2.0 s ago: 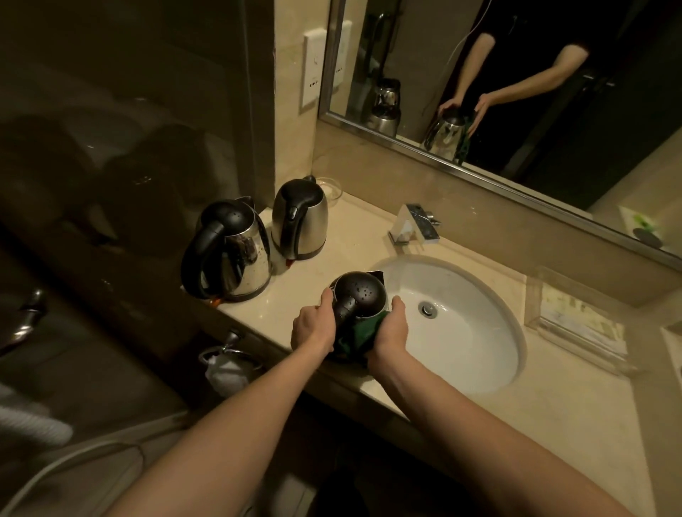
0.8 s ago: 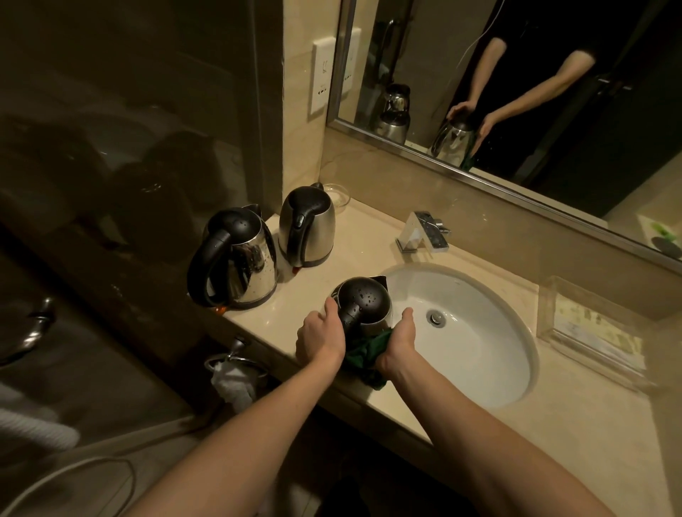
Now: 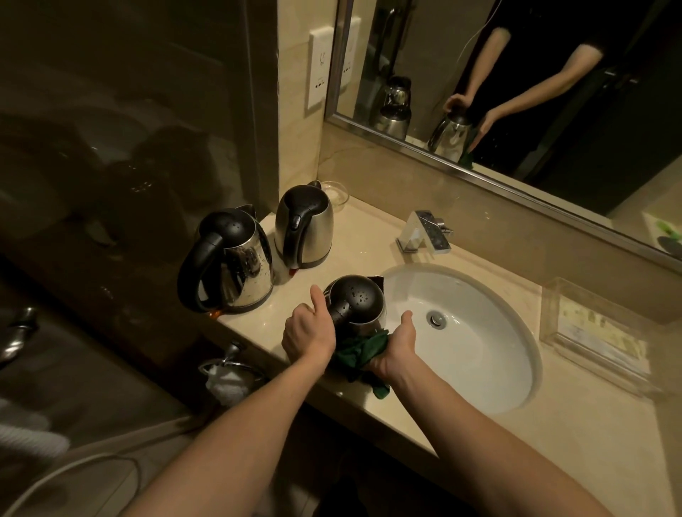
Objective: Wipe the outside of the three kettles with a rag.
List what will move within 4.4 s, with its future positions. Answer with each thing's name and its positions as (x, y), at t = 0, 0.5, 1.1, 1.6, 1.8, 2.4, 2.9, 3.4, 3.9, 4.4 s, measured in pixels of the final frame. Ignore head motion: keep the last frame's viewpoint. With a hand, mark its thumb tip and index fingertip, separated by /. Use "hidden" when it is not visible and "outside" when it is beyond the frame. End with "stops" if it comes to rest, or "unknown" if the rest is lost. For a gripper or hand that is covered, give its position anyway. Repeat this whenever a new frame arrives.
dark green rag: (362, 356) (362, 355) (370, 347) (379, 341) (379, 335) (383, 331) (385, 328) (383, 322) (382, 309) (378, 299)
left hand: (312, 284)/(317, 308) (312, 281)/(320, 314) (315, 280)/(320, 313) (318, 277)/(321, 314) (319, 277)/(320, 314) (317, 273)/(314, 307) (302, 267)/(311, 298) (297, 259)/(304, 294) (299, 252)/(304, 286) (300, 250)/(302, 285)
right hand: (403, 307)/(355, 323) (393, 304)/(355, 328) (397, 288)/(362, 316) (401, 285)/(371, 310) (404, 281)/(367, 307) (407, 274)/(375, 307) (402, 274)/(375, 303) (386, 267)/(363, 298) (376, 255)/(350, 284) (369, 245)/(342, 276)

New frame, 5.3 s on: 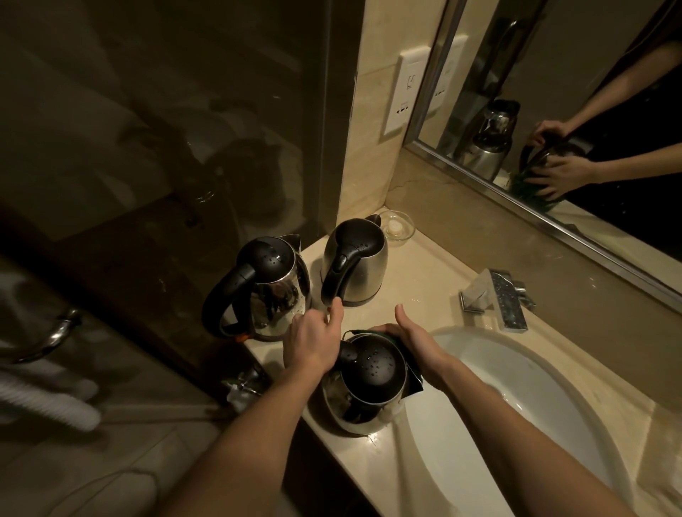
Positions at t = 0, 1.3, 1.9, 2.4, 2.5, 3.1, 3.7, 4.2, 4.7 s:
steel kettle with black lid and handle: (367, 382) (358, 385) (351, 393) (367, 381) (368, 381) (378, 364) (411, 310) (434, 270) (430, 270)
dark green rag: (408, 365) (395, 330) (391, 358) (419, 389) (413, 403) (375, 408) (404, 342) (441, 296) (422, 323)
left hand: (335, 298)/(331, 336) (339, 295)/(333, 325) (342, 293)/(332, 316) (341, 293)/(333, 334) (342, 292)/(334, 334) (332, 295)/(332, 331) (388, 272)/(373, 291) (419, 236)/(403, 257) (408, 231)/(394, 247)
right hand: (397, 304)/(366, 336) (374, 355)/(368, 327) (346, 450)/(359, 387) (428, 319)/(388, 339) (441, 336)/(395, 353) (422, 353)/(395, 359) (445, 302)/(424, 309) (473, 253)/(438, 265) (463, 279)/(434, 290)

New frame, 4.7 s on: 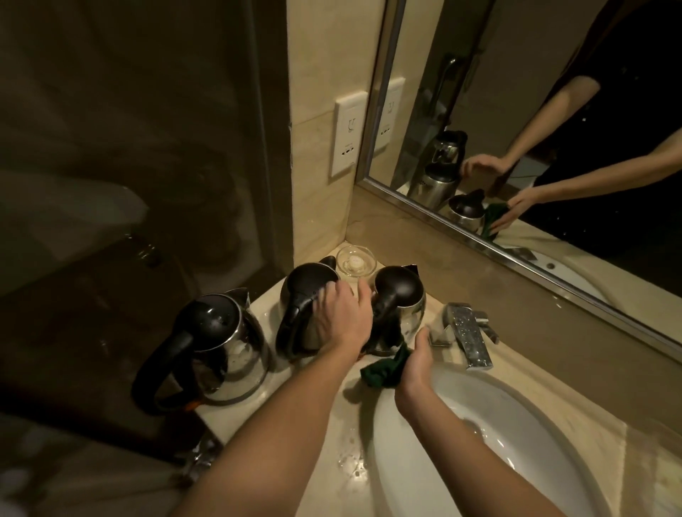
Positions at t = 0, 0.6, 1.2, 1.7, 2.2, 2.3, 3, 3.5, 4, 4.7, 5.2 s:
brushed steel kettle with black lid and handle: (305, 304) (315, 310) (316, 363) (314, 392) (319, 386) (319, 388) (317, 391) (321, 399) (321, 399) (316, 401) (314, 405)
dark green rag: (386, 370) (351, 401) (325, 418) (319, 435) (323, 437) (324, 446) (312, 449) (323, 453) (333, 455) (344, 447) (353, 446)
left hand: (360, 276)/(350, 291) (291, 293)/(282, 308) (280, 347)/(294, 369) (272, 366)/(287, 400) (272, 366)/(279, 397) (272, 364)/(277, 394) (276, 352)/(279, 390) (292, 354)/(283, 395) (277, 353)/(276, 377) (271, 347)/(277, 382) (276, 342)/(272, 385)
right hand: (422, 321)/(396, 331) (384, 356)/(375, 372) (366, 369)/(338, 373) (356, 379)/(328, 390) (358, 371)/(328, 383) (359, 379)/(332, 393) (360, 386)/(322, 409) (368, 382)/(325, 399) (378, 383)/(344, 401) (383, 379)/(356, 405) (388, 373)/(348, 394)

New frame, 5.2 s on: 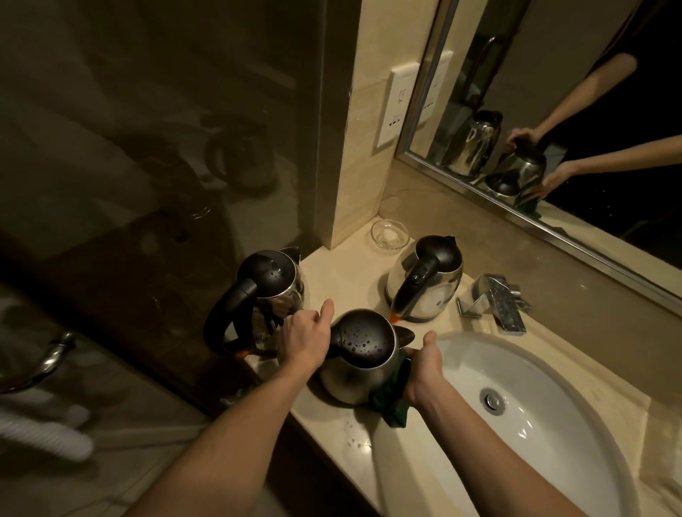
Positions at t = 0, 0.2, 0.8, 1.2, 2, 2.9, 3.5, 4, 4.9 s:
brushed steel kettle with black lid and handle: (359, 355) (359, 361) (361, 365) (361, 369) (356, 379) (355, 379) (333, 385) (334, 385) (360, 373)
dark green rag: (392, 394) (402, 384) (404, 383) (403, 392) (404, 378) (399, 372) (375, 347) (374, 332) (375, 410)
left hand: (326, 296)/(323, 333) (330, 296)/(320, 333) (338, 298)/(319, 328) (341, 299)/(321, 329) (335, 292)/(322, 323) (334, 288)/(324, 320) (333, 287)/(320, 314) (328, 289)/(315, 312) (312, 297)/(306, 319)
right hand: (427, 331)/(386, 350) (433, 321)/(385, 341) (424, 314)/(381, 348) (407, 314)/(370, 351) (377, 303)/(362, 343) (372, 307)/(360, 334) (311, 418)/(345, 357) (327, 382)/(351, 326) (421, 363)/(376, 370)

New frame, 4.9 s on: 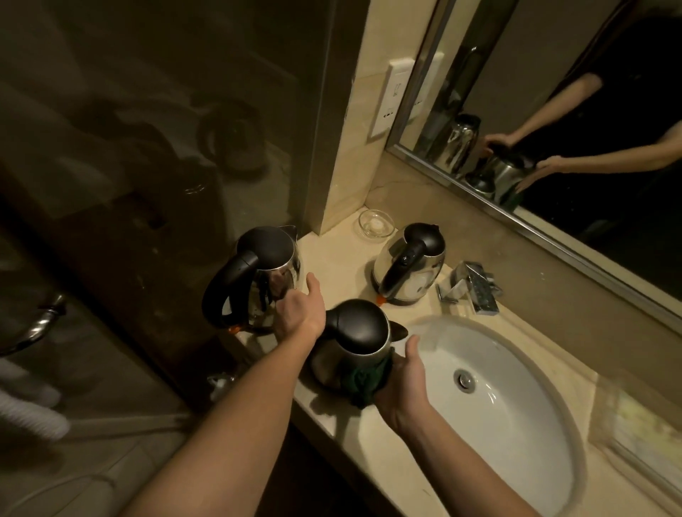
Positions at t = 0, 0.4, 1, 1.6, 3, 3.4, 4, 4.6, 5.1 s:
brushed steel kettle with black lid and handle: (355, 342) (347, 314) (349, 272) (350, 259) (344, 263) stops
shiny steel kettle with large black handle: (262, 276) (262, 276) (262, 276) (262, 276) (268, 298) (281, 322) (316, 346) (360, 335) (363, 332)
dark green rag: (365, 378) (344, 342) (344, 324) (350, 320) (391, 350) (396, 357) (411, 358) (361, 378) (363, 383)
left hand: (309, 273)/(300, 296) (305, 283)/(302, 311) (319, 245)/(319, 279) (325, 235)/(323, 268) (234, 262)/(243, 301) (249, 290)/(257, 329) (288, 319)/(290, 348) (335, 313)/(329, 334) (332, 302)/(335, 331)
right hand: (409, 334)/(366, 344) (380, 299)/(341, 305) (378, 263)/(349, 277) (366, 276)/(353, 286) (344, 380)/(378, 344) (348, 380)/(384, 349) (377, 360)/(399, 348) (409, 328)/(356, 335) (410, 327)/(364, 337)

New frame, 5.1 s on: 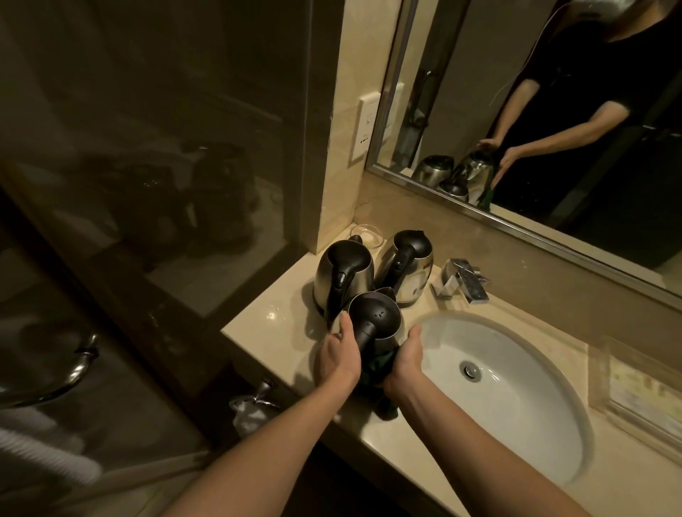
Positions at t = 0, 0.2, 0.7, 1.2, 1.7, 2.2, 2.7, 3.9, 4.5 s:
dark green rag: (378, 378) (378, 379) (376, 380) (381, 366) (374, 384) (380, 381) (391, 364) (400, 374) (407, 364)
left hand: (342, 308)/(346, 335) (333, 307)/(329, 324) (338, 302)/(341, 327) (344, 299)/(344, 327) (349, 298)/(347, 327) (350, 297)/(350, 333) (352, 295)/(350, 331) (352, 293)/(347, 327) (351, 291)/(346, 326)
right hand: (412, 321)/(373, 338) (420, 324)/(376, 343) (411, 327)/(373, 344) (419, 324)/(376, 336) (419, 340)/(374, 354) (417, 325)/(379, 344) (427, 312)/(393, 335) (427, 317)/(407, 348) (423, 308)/(398, 338)

